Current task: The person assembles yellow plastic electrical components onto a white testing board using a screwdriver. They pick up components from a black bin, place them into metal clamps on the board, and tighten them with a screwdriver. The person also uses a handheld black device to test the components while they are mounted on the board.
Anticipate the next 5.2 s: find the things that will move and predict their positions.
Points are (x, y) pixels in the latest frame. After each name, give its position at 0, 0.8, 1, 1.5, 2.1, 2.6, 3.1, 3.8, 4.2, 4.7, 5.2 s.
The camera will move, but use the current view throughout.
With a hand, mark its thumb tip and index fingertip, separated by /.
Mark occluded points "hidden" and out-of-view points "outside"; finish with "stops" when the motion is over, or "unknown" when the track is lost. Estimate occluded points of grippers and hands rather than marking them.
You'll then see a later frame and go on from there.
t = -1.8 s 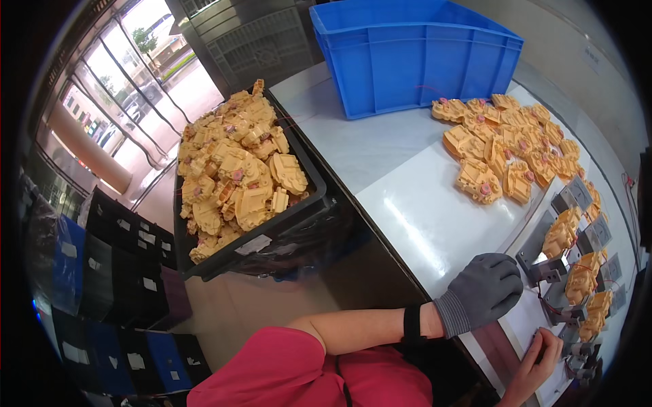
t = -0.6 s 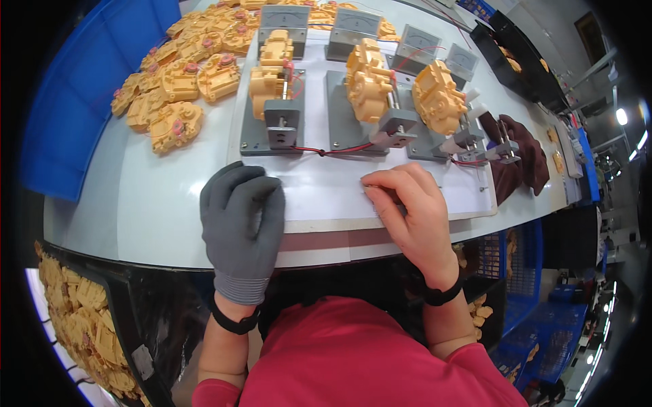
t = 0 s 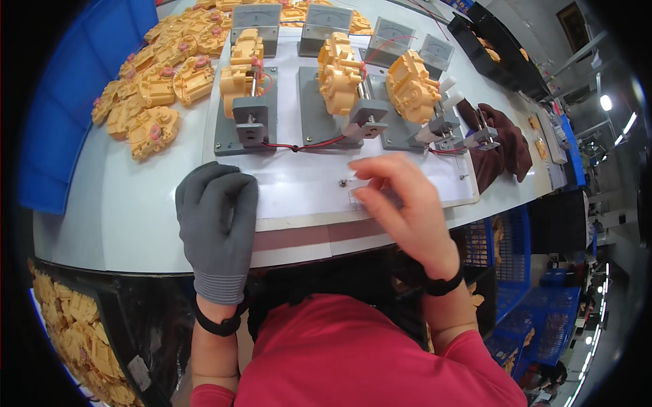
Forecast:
right hand: (361, 187)/(359, 176) (419, 178)/(418, 172) (420, 178)/(418, 172) (419, 175)/(420, 170) (383, 193)/(381, 181) (353, 185)/(354, 176) (356, 179)/(355, 173) (369, 173)/(365, 155) (393, 170)/(382, 165) (367, 175)/(368, 174) (353, 181)/(356, 177)

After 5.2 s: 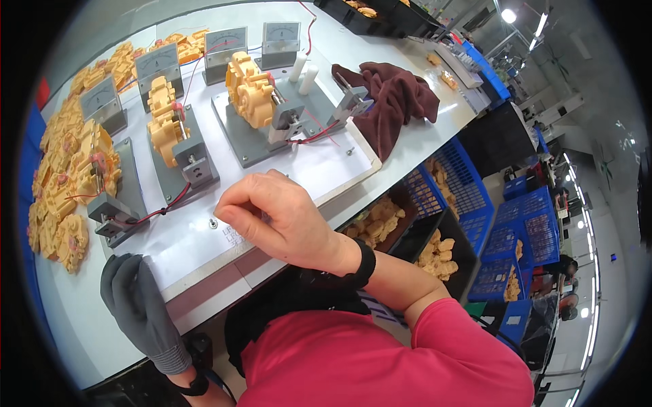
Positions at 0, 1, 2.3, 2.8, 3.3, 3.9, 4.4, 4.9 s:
left hand: (141, 277)/(133, 260) (155, 269)/(145, 260) (154, 269)/(146, 259) unknown
right hand: (224, 216)/(226, 211) (240, 208)/(240, 202) (241, 208)/(243, 205) (242, 210)/(244, 206) (238, 215)/(239, 210) (214, 224)/(221, 219) (210, 225)/(219, 218) (208, 225)/(217, 219)

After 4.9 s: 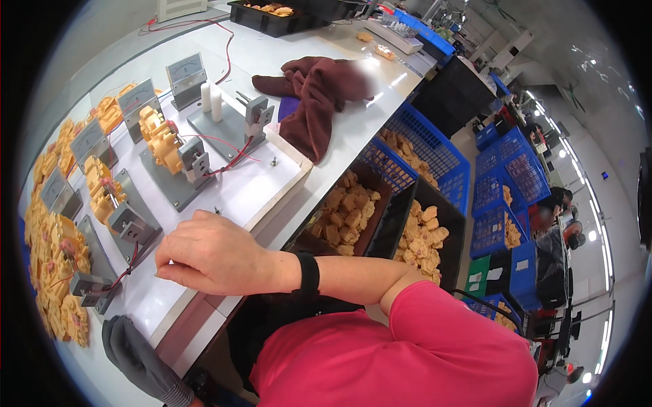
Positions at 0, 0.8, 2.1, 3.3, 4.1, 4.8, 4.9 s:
left hand: (128, 333)/(117, 318) (130, 333)/(121, 320) (137, 328)/(127, 320) (142, 329)/(132, 323) (139, 334)/(133, 325) (141, 328)/(132, 322) (141, 328)/(132, 322)
right hand: (166, 274)/(170, 267) (168, 273)/(170, 266) (182, 254)/(172, 249) (237, 206)/(233, 198) stops

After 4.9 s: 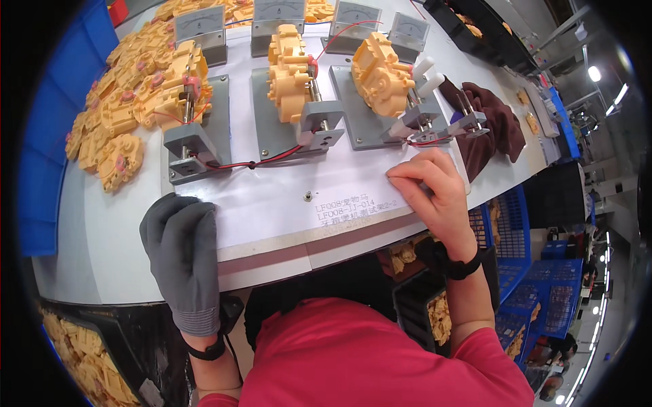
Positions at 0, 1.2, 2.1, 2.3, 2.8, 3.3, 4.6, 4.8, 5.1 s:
left hand: (208, 223)/(202, 211) (210, 221)/(204, 209) (209, 217)/(201, 208) (209, 217)/(201, 207) (209, 217)/(200, 207) (207, 231)/(200, 218) (214, 231)/(207, 219) (220, 223)/(212, 212) (221, 219)/(214, 208)
right hand: (396, 182)/(397, 173) (320, 200)/(319, 193) unknown

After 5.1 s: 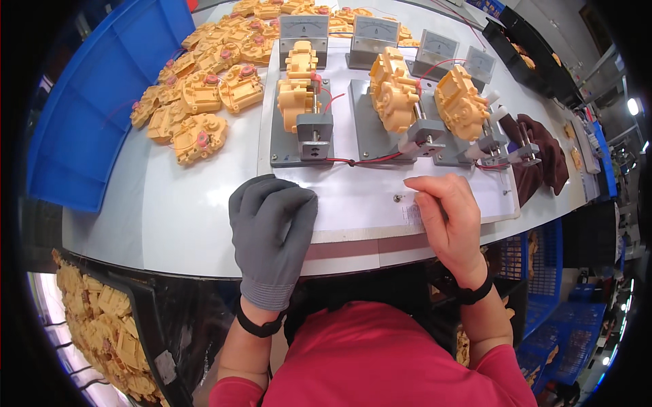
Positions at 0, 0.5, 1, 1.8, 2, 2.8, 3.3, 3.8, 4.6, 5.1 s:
yellow plastic gearbox: (297, 86) (297, 86) (297, 86) (416, 147) (463, 275) hidden hidden hidden hidden hidden
left hand: (307, 206)/(304, 195) (307, 199)/(300, 190) (293, 183)/(287, 167) (401, 175)/(411, 59) (435, 325)/(475, 256) (281, 220)/(264, 187) (321, 229)/(290, 190) (319, 228)/(289, 190) (294, 236)/(273, 202) (292, 236)/(271, 202)
right hand: (417, 195)/(413, 184) (342, 213)/(348, 156) (314, 184)/(320, 130) (425, 229)/(435, 117) (467, 292)/(468, 248) (482, 251)/(483, 240) (426, 189)/(422, 186) (428, 186)/(424, 182) (407, 204)/(407, 192) (404, 203)/(405, 190)

